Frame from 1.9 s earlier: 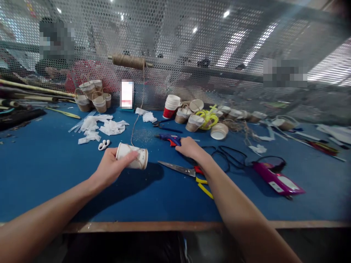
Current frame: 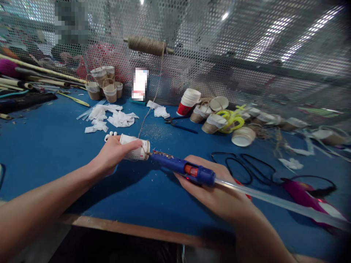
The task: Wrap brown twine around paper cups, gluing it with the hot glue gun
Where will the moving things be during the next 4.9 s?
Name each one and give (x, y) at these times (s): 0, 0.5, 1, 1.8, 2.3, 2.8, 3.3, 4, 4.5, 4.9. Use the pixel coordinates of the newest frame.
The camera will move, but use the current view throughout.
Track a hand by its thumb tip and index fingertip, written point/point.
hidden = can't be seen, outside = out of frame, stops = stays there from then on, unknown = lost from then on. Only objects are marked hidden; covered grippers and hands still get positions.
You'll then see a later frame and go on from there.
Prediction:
blue hot glue gun: (185, 169) (182, 171) (183, 172) (188, 168) (188, 167) (188, 169) (184, 174) (188, 172) (193, 166) (195, 168)
left hand: (143, 142)/(141, 145) (143, 143)/(141, 145) (144, 145)/(143, 147) (146, 147)/(145, 148) (146, 148)/(145, 151) (145, 148)/(144, 148) (144, 146)/(143, 148) (146, 148)/(144, 150) (147, 154)/(145, 159) (146, 152)/(145, 156)
right hand: (178, 173)/(185, 180) (181, 175)/(182, 180) (182, 176)/(183, 180) (183, 171)/(185, 175) (183, 170)/(186, 175) (183, 171)/(186, 176) (183, 178)/(184, 182) (186, 175)/(188, 181) (186, 169)/(191, 175) (186, 171)/(195, 180)

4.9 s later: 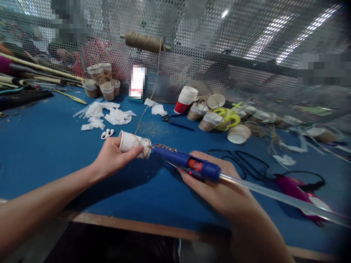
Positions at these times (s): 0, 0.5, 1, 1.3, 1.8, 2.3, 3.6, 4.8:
white paper cup: (135, 145) (135, 146) (133, 144) (133, 143) (134, 142) (136, 146) (138, 157) (141, 160)
blue hot glue gun: (189, 163) (189, 163) (179, 171) (184, 167) (191, 165) (195, 159) (189, 137) (189, 137)
brown twine strand: (139, 121) (140, 121) (139, 122) (139, 121) (139, 120) (140, 121) (138, 125) (154, 135)
left hand: (142, 148)/(141, 153) (143, 148)/(141, 151) (141, 143)/(140, 144) (141, 144)/(140, 145) (140, 145)/(139, 150) (142, 152)/(136, 161) (146, 167)/(140, 173) (149, 156)/(148, 159)
right hand: (181, 166)/(190, 175) (182, 167)/(190, 176) (179, 176)/(182, 181) (179, 172)/(188, 180) (179, 169)/(188, 175) (183, 165)/(186, 170) (143, 157)/(137, 150) (160, 141)/(159, 135)

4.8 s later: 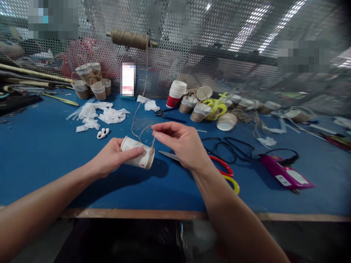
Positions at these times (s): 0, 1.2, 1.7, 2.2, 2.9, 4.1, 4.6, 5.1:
white paper cup: (138, 153) (137, 150) (137, 151) (134, 147) (130, 141) (134, 137) (130, 139) (133, 146)
brown twine strand: (148, 129) (144, 136) (144, 135) (139, 133) (133, 122) (132, 117) (132, 118) (133, 122)
left hand: (145, 149)/(145, 152) (143, 155)/(142, 155) (142, 156)/(140, 158) (139, 145)/(138, 146) (137, 135)/(138, 137) (140, 141)/(142, 138) (136, 138)/(137, 137) (141, 149)/(136, 155)
right hand: (154, 134)/(153, 129) (152, 138)/(150, 134) (151, 140)/(148, 135) (152, 139)/(146, 138) (144, 146)/(145, 147) (147, 143)/(151, 143) (147, 143)/(149, 137) (149, 145)/(135, 139)

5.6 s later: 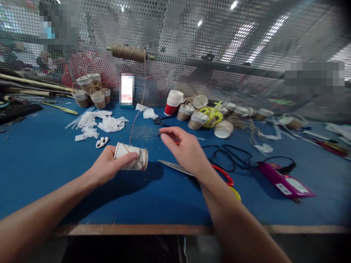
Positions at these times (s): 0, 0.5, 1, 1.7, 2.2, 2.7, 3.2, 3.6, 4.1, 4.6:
white paper cup: (132, 157) (128, 152) (126, 149) stops
blue hot glue gun: (177, 138) (177, 137) (180, 138) (172, 158) (172, 159) (174, 159) (175, 155) (176, 153) (175, 158) (172, 161)
left hand: (138, 154)/(138, 158) (135, 148)/(136, 150) (131, 142)/(131, 146) (130, 141)/(131, 146) (131, 141)/(131, 147) (131, 142)/(131, 148) (132, 146)/(135, 152) (132, 150)/(132, 160) (132, 145)/(134, 151) (130, 143)/(130, 151)
right hand: (163, 135)/(159, 132) (179, 143)/(181, 142) (168, 149)/(167, 150) (166, 164)/(169, 168) (168, 166)/(174, 170) (170, 164)/(173, 169) (171, 161)/(172, 165) (170, 159)/(173, 164) (171, 162)/(173, 168) (171, 166)/(176, 174)

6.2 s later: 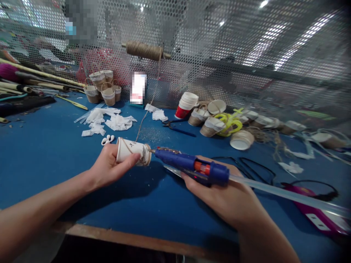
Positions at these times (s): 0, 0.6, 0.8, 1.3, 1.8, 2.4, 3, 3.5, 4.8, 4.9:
white paper cup: (134, 152) (135, 154) (136, 154) (134, 152) (133, 149) (136, 155) (135, 154) (139, 161) (138, 164) (138, 165)
blue hot glue gun: (195, 167) (196, 166) (197, 163) (197, 167) (190, 173) (199, 162) (190, 136) (183, 146) stops
brown twine strand: (140, 127) (140, 128) (140, 128) (140, 127) (141, 126) (140, 127) (137, 128) (136, 130) (151, 131) (152, 132)
left hand: (138, 155)/(136, 166) (138, 159)/(131, 171) (139, 161)/(134, 172) (137, 156)/(134, 167) (136, 151)/(139, 154) (139, 162)/(133, 173) (140, 154)/(142, 159) (143, 165)/(143, 172) (145, 161)/(143, 165) (145, 161)/(144, 164)
right hand: (185, 171)/(189, 177) (184, 172)/(187, 177) (183, 172)/(184, 175) (185, 176)/(186, 181) (183, 178)/(192, 187) (186, 171)/(193, 180) (185, 138)/(187, 147) (161, 144)/(162, 146) (161, 147)/(157, 143) (161, 148)/(158, 144)

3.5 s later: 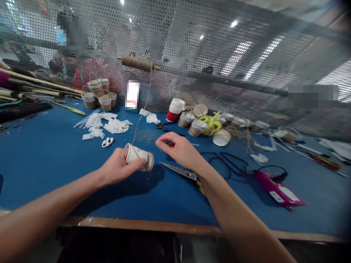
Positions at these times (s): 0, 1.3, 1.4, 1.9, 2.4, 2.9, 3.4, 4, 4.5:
white paper cup: (139, 158) (139, 160) (139, 161) (141, 162) (141, 162) (140, 160) (137, 158) (136, 153) (140, 148)
brown twine strand: (135, 131) (149, 131) (150, 132) (148, 134) (146, 137) (140, 144) (135, 139) (137, 132) (142, 131)
left hand: (143, 160)/(143, 167) (145, 157)/(143, 160) (145, 157)/(143, 160) (147, 163)/(146, 163) (146, 168)/(144, 169) (145, 157)/(144, 159) (143, 150)/(143, 152) (142, 149)/(142, 150) (145, 157)/(149, 152)
right hand: (157, 143)/(157, 144) (158, 144)/(155, 140) (158, 144)/(155, 141) (154, 147)/(152, 144) (152, 151)/(150, 150) (158, 151)/(147, 153) (155, 152)/(143, 152) (155, 149)/(144, 142) (153, 150)/(156, 153)

